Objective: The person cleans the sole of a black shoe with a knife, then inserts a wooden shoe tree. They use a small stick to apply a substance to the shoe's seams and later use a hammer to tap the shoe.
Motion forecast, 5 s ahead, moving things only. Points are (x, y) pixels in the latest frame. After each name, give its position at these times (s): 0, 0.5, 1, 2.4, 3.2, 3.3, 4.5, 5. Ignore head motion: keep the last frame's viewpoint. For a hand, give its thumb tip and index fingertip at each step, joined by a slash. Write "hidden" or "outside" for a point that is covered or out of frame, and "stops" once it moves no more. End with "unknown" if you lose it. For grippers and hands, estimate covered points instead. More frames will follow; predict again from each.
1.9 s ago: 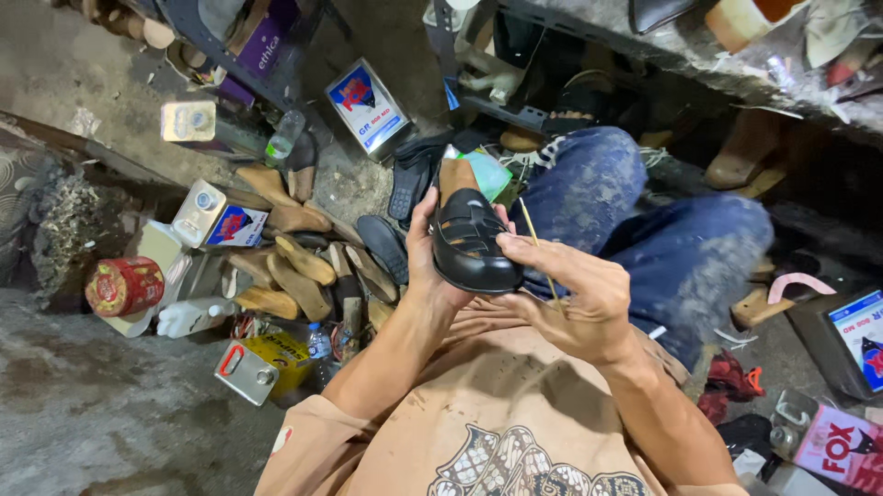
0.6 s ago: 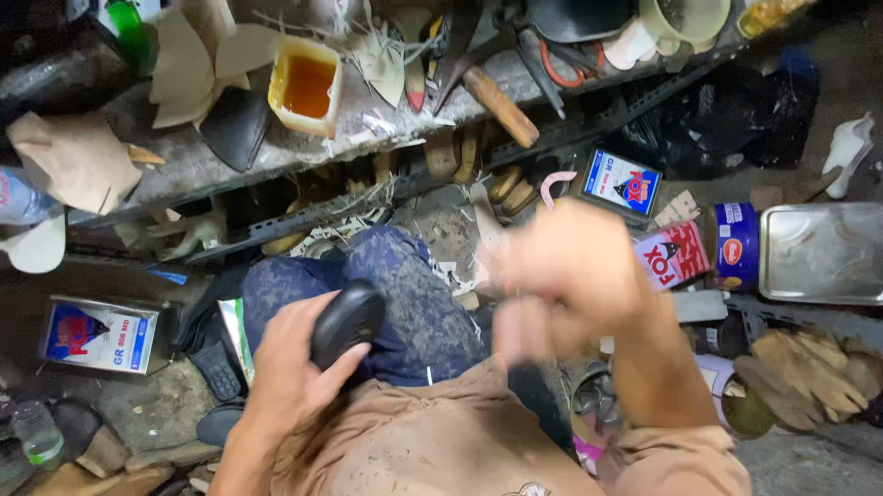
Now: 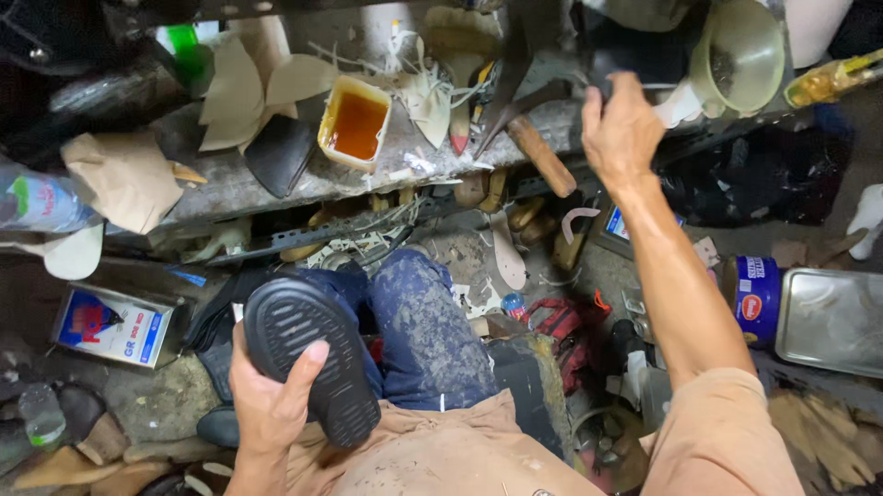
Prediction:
black leather shoe on a wooden last: (257, 344) (289, 377) (334, 410) (368, 389) (237, 463) (241, 456) (362, 397) (385, 384)
black rubber sole: (312, 358) (323, 381) (360, 408) (390, 390) (270, 444) (276, 437) (380, 399) (313, 379)
metal lasting pliers: (590, 72) (561, 316) (425, 461) (435, 417) (450, 213) (424, 172) (589, 132) (589, 132)
left hand: (319, 352)/(279, 320) (343, 373)/(301, 324) (373, 428)/(337, 369) (392, 426)/(376, 359) (285, 424)/(291, 378) (289, 421)/(292, 379) (351, 362)/(319, 336) (324, 438)/(306, 402)
right hand: (596, 99)/(608, 97) (581, 362)/(564, 340) (447, 471)/(422, 465) (464, 452)/(458, 460) (468, 246)/(480, 241) (447, 198)/(456, 196) (409, 453)/(404, 378) (405, 407)/(385, 380)

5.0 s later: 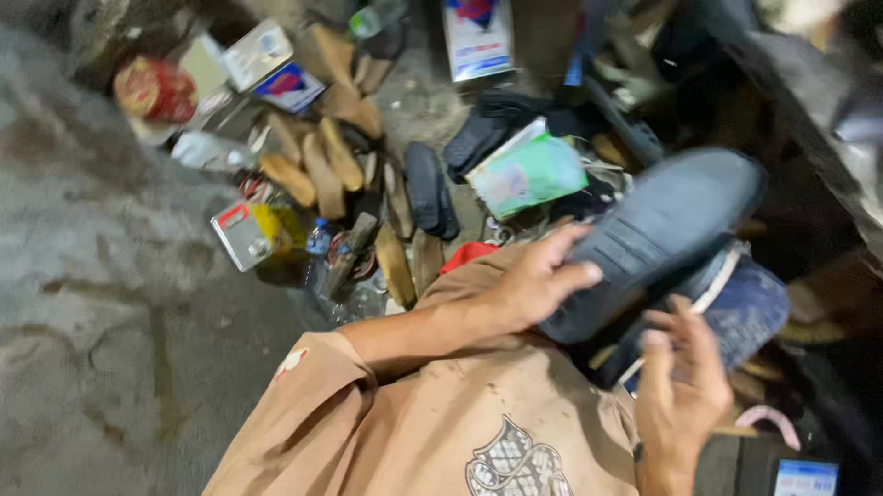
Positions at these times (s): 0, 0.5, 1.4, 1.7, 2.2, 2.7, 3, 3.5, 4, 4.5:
black leather shoe on a wooden last: (676, 314) (665, 308) (671, 292) (643, 311) (724, 374) (725, 348) (722, 351) (683, 299) (778, 325) (752, 297)
black rubber sole: (651, 241) (345, 241) (362, 218) stops
left hand: (590, 275)/(595, 240) (350, 257)/(335, 252) (533, 251)/(550, 215) (636, 332)/(679, 264) (664, 395)/(758, 352) (651, 374)/(709, 297) (691, 416)/(766, 354) (667, 331)/(682, 263) (770, 365)/(816, 332) (807, 375)/(806, 337)
right hand: (662, 343)/(680, 312) (674, 332)/(747, 324) (609, 346)/(717, 318) (689, 365)/(775, 322) (696, 399)/(740, 355) (694, 376)/(745, 351) (682, 373)/(734, 346) (659, 370)/(736, 310) outside outside

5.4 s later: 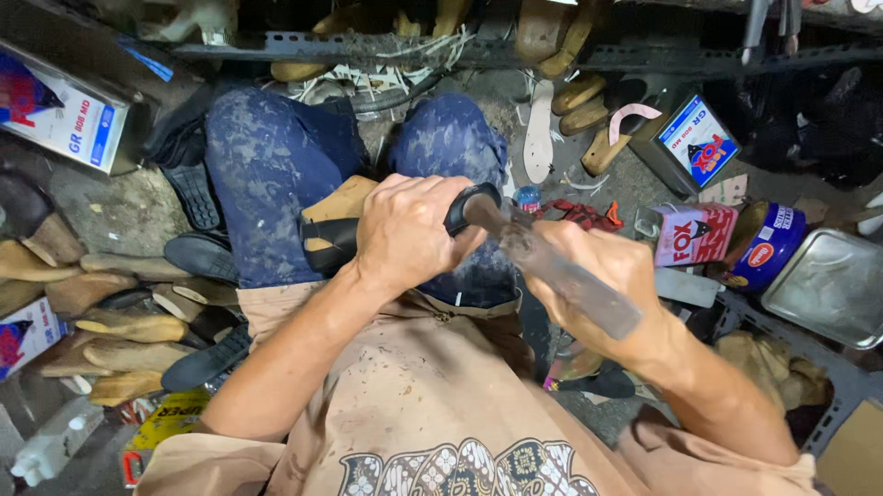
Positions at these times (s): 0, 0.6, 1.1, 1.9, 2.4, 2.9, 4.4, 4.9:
black leather shoe on a wooden last: (386, 225) (398, 221) (408, 216) (452, 231) (417, 299) (390, 316) (343, 306) (286, 331)
wooden-handled hammer: (555, 269) (607, 222) (625, 205) (629, 194) (642, 346) (575, 396) (539, 335) (620, 234)
left hand: (495, 230)/(473, 195) (488, 231)/(476, 200) (494, 234)/(479, 206) (497, 259)/(490, 219) (457, 341)/(450, 289) (435, 354)/(430, 298) (369, 342)/(369, 286) (181, 330)/(208, 281)
right hand: (546, 263)/(538, 254) (570, 220)/(558, 229) (589, 202)/(581, 203) (590, 205)/(582, 270) (598, 355)/(599, 370) (560, 387)/(575, 400) (517, 317)/(495, 296) unknown

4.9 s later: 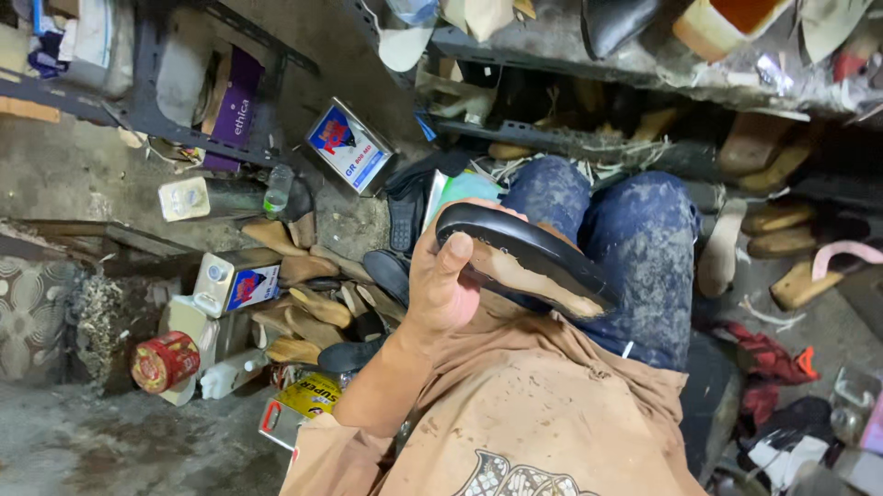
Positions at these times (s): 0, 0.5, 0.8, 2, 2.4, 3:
black leather shoe on a wooden last: (524, 259) (521, 265) (503, 264) (479, 263) (552, 270) (686, 297)
wooden-handled hammer: (848, 261) outside outside hidden hidden hidden
left hand: (470, 231)/(489, 212) (418, 240)/(446, 240) (378, 219)/(423, 198) (429, 236)/(472, 227) (389, 276)/(377, 266) (382, 347)/(364, 339)

